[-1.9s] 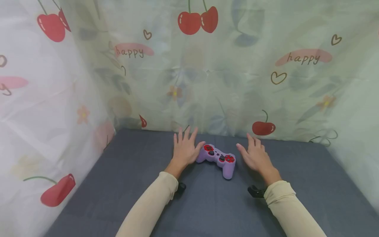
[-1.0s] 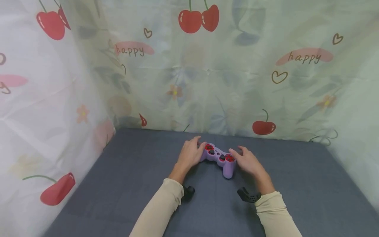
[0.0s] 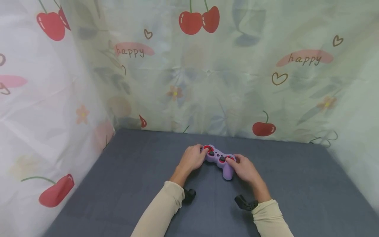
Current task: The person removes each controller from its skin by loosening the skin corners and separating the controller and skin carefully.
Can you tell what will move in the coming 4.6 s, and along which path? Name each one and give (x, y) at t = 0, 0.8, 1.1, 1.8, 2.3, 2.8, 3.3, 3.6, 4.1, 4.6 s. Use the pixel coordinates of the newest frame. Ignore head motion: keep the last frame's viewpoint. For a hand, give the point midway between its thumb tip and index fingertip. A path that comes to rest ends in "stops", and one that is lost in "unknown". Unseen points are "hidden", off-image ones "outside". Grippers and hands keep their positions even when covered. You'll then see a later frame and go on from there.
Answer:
red game controller: (218, 157) (218, 149) (218, 146) (217, 140) (217, 142) (216, 146) (214, 149) (213, 150) (214, 152) (215, 154)
purple silicone controller skin: (219, 159) (218, 150) (218, 147) (217, 142) (217, 145) (216, 148) (214, 152) (213, 152) (213, 154) (214, 157)
left hand: (204, 146) (204, 143) (207, 138) (209, 131) (209, 136) (210, 140) (212, 143) (212, 145) (211, 147) (212, 150)
right hand: (228, 156) (230, 145) (230, 142) (230, 138) (229, 141) (228, 145) (222, 150) (221, 151) (222, 155) (222, 159)

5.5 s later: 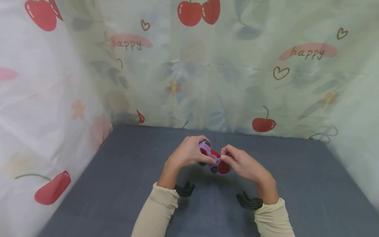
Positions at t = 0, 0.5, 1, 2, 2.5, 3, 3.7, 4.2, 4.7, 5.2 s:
red game controller: (214, 157) (213, 158) (213, 159) (213, 156) (213, 153) (210, 150) (210, 147) (208, 144) (207, 141) (208, 140)
purple silicone controller skin: (213, 159) (213, 160) (212, 161) (212, 158) (211, 156) (209, 154) (210, 151) (209, 148) stops
left hand: (212, 153) (210, 154) (210, 155) (209, 153) (208, 151) (207, 148) (207, 144) (204, 139) stops
right hand: (221, 158) (223, 155) (223, 157) (226, 157) (227, 154) stops

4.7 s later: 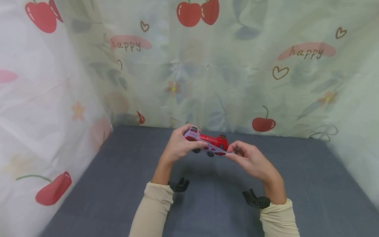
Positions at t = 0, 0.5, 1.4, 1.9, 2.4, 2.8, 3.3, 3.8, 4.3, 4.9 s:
red game controller: (207, 142) (208, 140) (207, 133) (205, 133) (207, 135) (216, 141) (217, 144) (222, 145) (222, 149) (221, 151)
purple silicone controller skin: (208, 147) (209, 145) (208, 138) (206, 137) (209, 140) (216, 147) (216, 148) (221, 150) (222, 153) (221, 155)
left hand: (203, 137) (204, 136) (201, 132) (199, 131) (201, 134) (211, 138) (212, 141) (213, 137) (216, 148) (215, 146)
right hand: (226, 156) (228, 155) (226, 138) (225, 137) (234, 135) (231, 135) (224, 143) (230, 144) (228, 145) (227, 148)

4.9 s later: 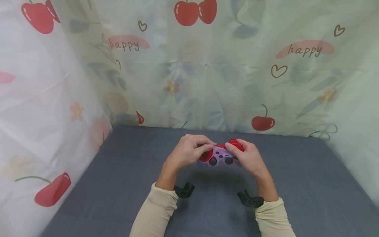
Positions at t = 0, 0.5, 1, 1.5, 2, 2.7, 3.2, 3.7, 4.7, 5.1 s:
red game controller: (220, 150) (220, 150) (219, 152) (219, 152) (219, 153) (221, 152) (224, 151) (226, 148) (231, 141) (232, 141)
purple silicone controller skin: (220, 155) (218, 153) (217, 153) (216, 155) (216, 156) (218, 155) (221, 154) (223, 151) (227, 146) (228, 147)
left hand: (214, 145) (213, 142) (208, 139) (207, 139) (207, 139) (207, 139) (207, 138) (209, 137) (212, 140) (213, 144)
right hand: (226, 147) (224, 147) (224, 148) (224, 150) (223, 150) (226, 149) (229, 148) (232, 144) (241, 138) (241, 139)

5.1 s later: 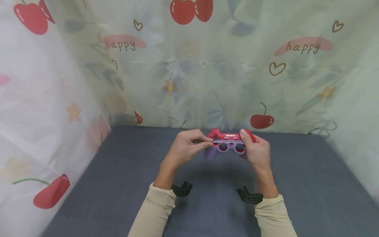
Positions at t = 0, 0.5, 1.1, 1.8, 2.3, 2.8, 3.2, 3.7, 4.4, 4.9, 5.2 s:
red game controller: (230, 140) (231, 137) (234, 136) (224, 138) (218, 138) (211, 134) (212, 134) (212, 134) (212, 135) (212, 132) (209, 131)
purple silicone controller skin: (227, 146) (227, 143) (229, 143) (222, 146) (218, 146) (212, 141) (212, 142) (212, 142) (212, 144) (211, 140) (208, 140)
left hand: (212, 144) (211, 140) (212, 136) (217, 139) (211, 139) (205, 135) (205, 136) (205, 136) (206, 136) (205, 134) (203, 133)
right hand: (240, 138) (241, 136) (243, 133) (232, 135) (233, 132) (226, 140) (223, 141) (223, 141) (221, 145) (220, 141) (219, 143)

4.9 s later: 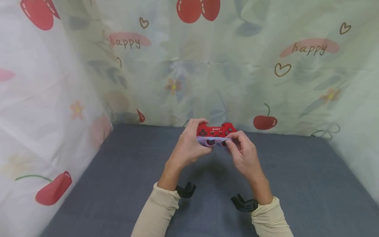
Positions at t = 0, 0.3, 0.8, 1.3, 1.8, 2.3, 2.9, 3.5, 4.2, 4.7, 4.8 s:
red game controller: (216, 132) (213, 131) (207, 126) (209, 127) (210, 127) (213, 128) (223, 138) (228, 139) (227, 139) (226, 142) (225, 143)
purple silicone controller skin: (216, 140) (212, 140) (208, 135) (209, 135) (210, 135) (213, 137) (221, 148) (227, 148) stops
left hand: (209, 134) (207, 133) (202, 126) (203, 127) (204, 128) (206, 130) (216, 138) (220, 138) (221, 147) stops
right hand: (224, 141) (223, 143) (220, 144) (219, 140) (222, 138) (232, 134) (234, 131) (239, 130) (238, 130) (235, 132) (234, 133)

